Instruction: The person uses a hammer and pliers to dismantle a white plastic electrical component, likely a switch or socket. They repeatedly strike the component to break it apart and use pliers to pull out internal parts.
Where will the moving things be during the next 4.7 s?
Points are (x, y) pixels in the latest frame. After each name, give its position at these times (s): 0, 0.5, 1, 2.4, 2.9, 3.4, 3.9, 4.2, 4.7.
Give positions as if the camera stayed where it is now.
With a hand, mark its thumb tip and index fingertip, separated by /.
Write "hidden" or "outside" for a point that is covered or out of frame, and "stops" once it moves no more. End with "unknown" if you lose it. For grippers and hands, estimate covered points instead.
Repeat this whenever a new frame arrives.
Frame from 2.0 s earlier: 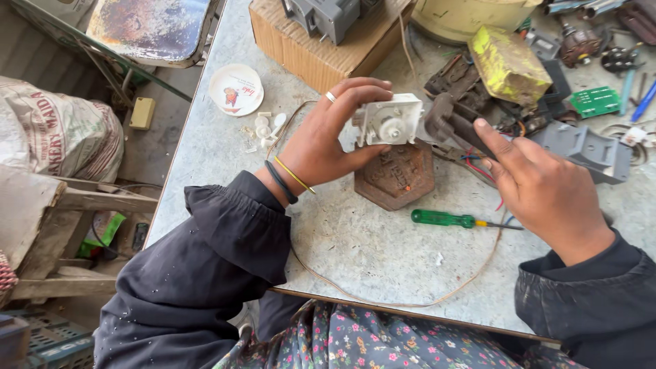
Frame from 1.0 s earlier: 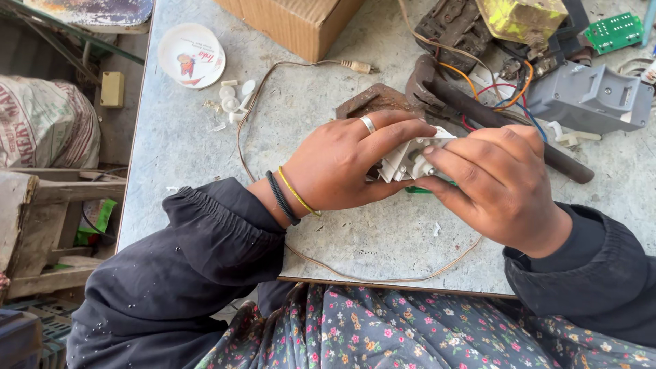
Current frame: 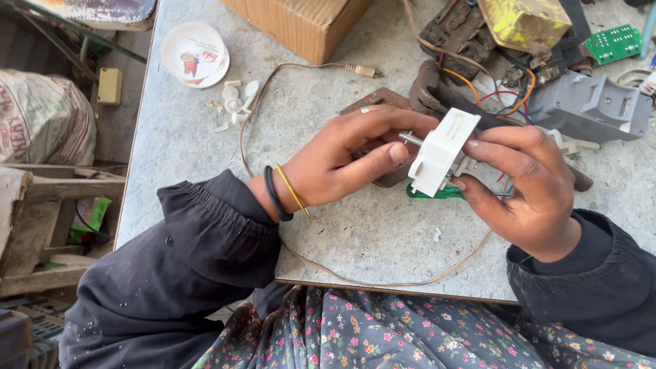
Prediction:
white plastic timer switch with metal shaft: (443, 153) (443, 147) (440, 146) (431, 148) (379, 83) (378, 76) (362, 65) (361, 64) (347, 59)
left hand: (405, 157)/(430, 126) (410, 166)/(418, 131) (410, 175)/(424, 136) (405, 160)/(418, 142) (363, 93)/(377, 74) (373, 115)/(367, 45) (344, 78)/(340, 38) (335, 70)/(331, 21) (331, 61)/(335, 38)
right hand: (459, 174)/(475, 147) (457, 173)/(475, 127) (463, 164)/(455, 132) (456, 162)/(460, 125) (437, 212)/(441, 182) (453, 217)/(454, 187) (489, 158)/(503, 131) (485, 154)/(504, 121) (477, 163)/(499, 119)

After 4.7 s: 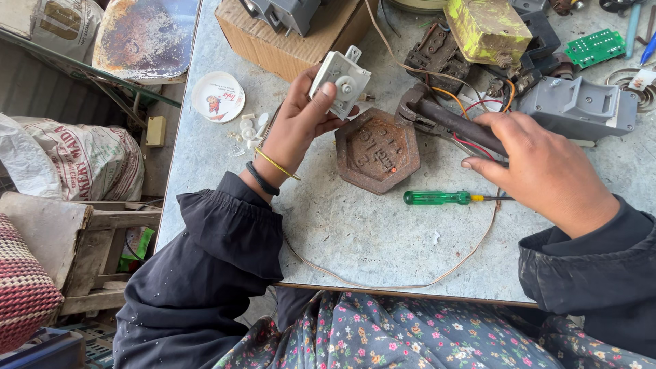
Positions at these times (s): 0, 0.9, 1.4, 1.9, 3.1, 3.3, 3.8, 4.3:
white plastic timer switch with metal shaft: (341, 84) (370, 103) (363, 96) (359, 93) (369, 113) (364, 115) (367, 120) (370, 123)
rusty claw hammer: (467, 129) (473, 130) (478, 116) (485, 106) (572, 111) (472, 133) (542, 97) (621, 108)
left hand: (325, 86)/(332, 68) (368, 133)/(348, 62) (366, 133)/(354, 68) (369, 132)/(353, 62) (371, 149)/(360, 63) (369, 149)/(351, 57) (368, 150)/(349, 52) (368, 158)/(350, 60)
right hand: (469, 165)/(485, 123) (475, 161)/(486, 120) (482, 150)/(486, 111) (496, 150)/(508, 107) (480, 170)/(482, 114) (489, 177)/(489, 124) (521, 170)/(514, 138) (508, 173)/(514, 123)

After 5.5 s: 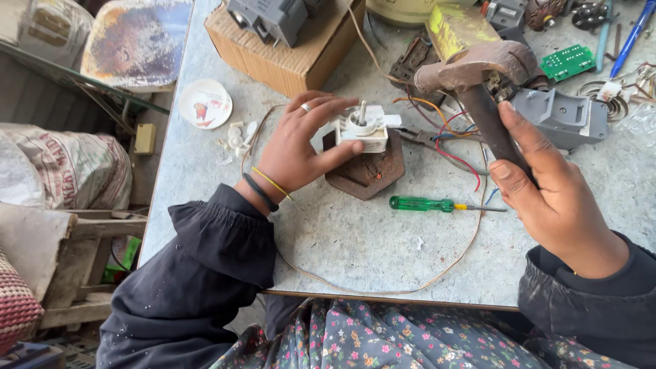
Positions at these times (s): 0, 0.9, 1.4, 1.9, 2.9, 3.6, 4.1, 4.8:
white plastic timer switch with metal shaft: (364, 129) (351, 137) (347, 134) (363, 123) (358, 107) stops
rusty claw hammer: (492, 128) (448, 153) (452, 152) (455, 139) (449, 144) (433, 135) (441, 122) (423, 122)
left hand: (359, 150)/(350, 102) (344, 125)/(337, 96) (333, 115)/(346, 105) (362, 162)/(354, 97) (357, 137)/(341, 82) (356, 135)/(339, 83) stops
right hand: (492, 174)/(501, 110) (461, 193)/(455, 142) (463, 192)/(458, 138) (465, 180)/(460, 127) (462, 185)/(458, 131) (455, 165)/(456, 114) (480, 168)/(482, 109) (454, 169)/(442, 143)

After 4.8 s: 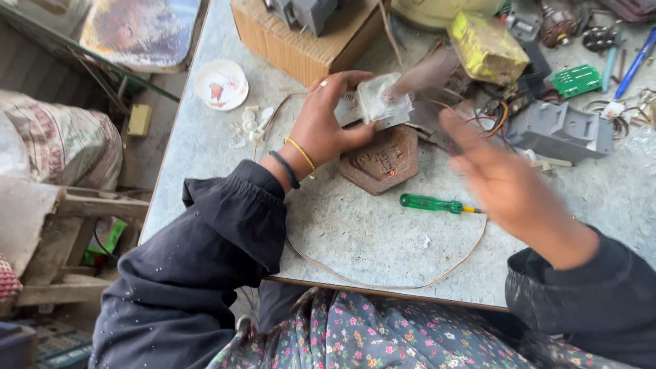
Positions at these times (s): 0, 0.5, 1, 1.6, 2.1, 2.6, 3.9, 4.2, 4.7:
white plastic timer switch with metal shaft: (383, 101) (383, 99) (380, 111) (379, 119) (381, 119) (387, 119) (385, 122) (385, 126) (393, 122)
rusty claw hammer: (451, 118) (502, 112) (475, 136) (506, 138) (530, 142) (511, 148) (528, 129) (485, 127) (473, 133)
left hand: (375, 127)/(365, 78) (381, 132)/(369, 76) (380, 143)/(380, 78) (372, 151)/(386, 86) (375, 152)/(392, 90) (383, 158)/(383, 67) (384, 159)/(381, 79) (379, 161)/(378, 83) (384, 159)/(387, 77)
right hand: (474, 168)/(470, 140) (509, 163)/(521, 100) (484, 178)/(493, 121) (489, 185)/(498, 137) (507, 185)/(529, 127) (505, 194)/(516, 135) (491, 189)/(504, 135) (483, 159)/(489, 112) (479, 158)/(475, 124)

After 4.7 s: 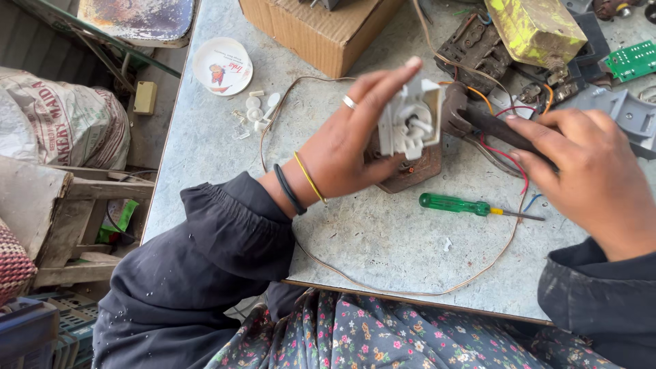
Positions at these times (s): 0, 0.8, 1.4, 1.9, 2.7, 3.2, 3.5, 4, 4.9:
white plastic timer switch with metal shaft: (410, 120) (444, 174) (389, 94) (363, 83) (347, 90) (351, 88) (348, 90) (347, 88) (352, 85)
rusty claw hammer: (502, 129) (533, 141) (515, 133) (502, 127) (465, 123) (458, 108) (473, 90) (413, 109) (526, 60)
left hand: (398, 160)/(405, 68) (418, 212)/(465, 136) (390, 130)/(376, 60) (371, 97)/(374, 56) (354, 92)/(357, 60) (351, 82)/(353, 68) stops
right hand: (507, 157)/(506, 119) (480, 186)/(480, 177) (512, 155)/(515, 123) (507, 150)/(507, 114) (480, 155)/(481, 113) (460, 149)/(459, 104) (468, 134)/(464, 80) (457, 140)/(439, 109) (496, 126)/(489, 76)

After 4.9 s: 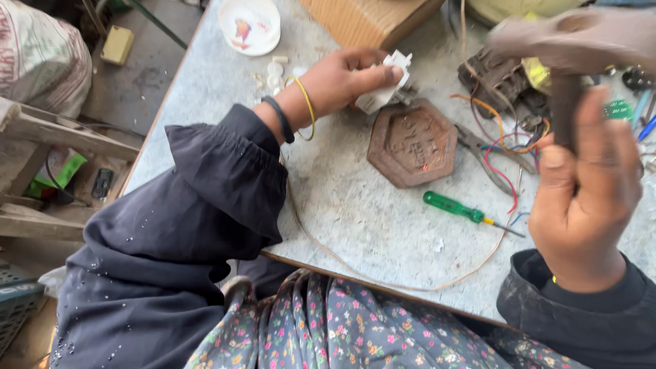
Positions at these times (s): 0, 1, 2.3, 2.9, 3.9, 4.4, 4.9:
white plastic timer switch with metal shaft: (384, 83) (383, 87) (381, 38) outside outside outside outside
rusty claw hammer: (566, 97) (544, 99) (489, 136) hidden hidden (514, 157) (514, 157)
small metal piece: hidden hidden (388, 96) (388, 96) (499, 79) (573, 68) hidden
left hand: (393, 78)/(387, 71) (394, 82)/(386, 75) (364, 26)/(386, 20) outside outside outside outside
right hand: (520, 150)/(531, 104) (511, 151)/(516, 131) (497, 161)/(499, 124) (409, 90)/(414, 83) (380, 93)/(387, 88) (551, 44)/(563, 28) outside

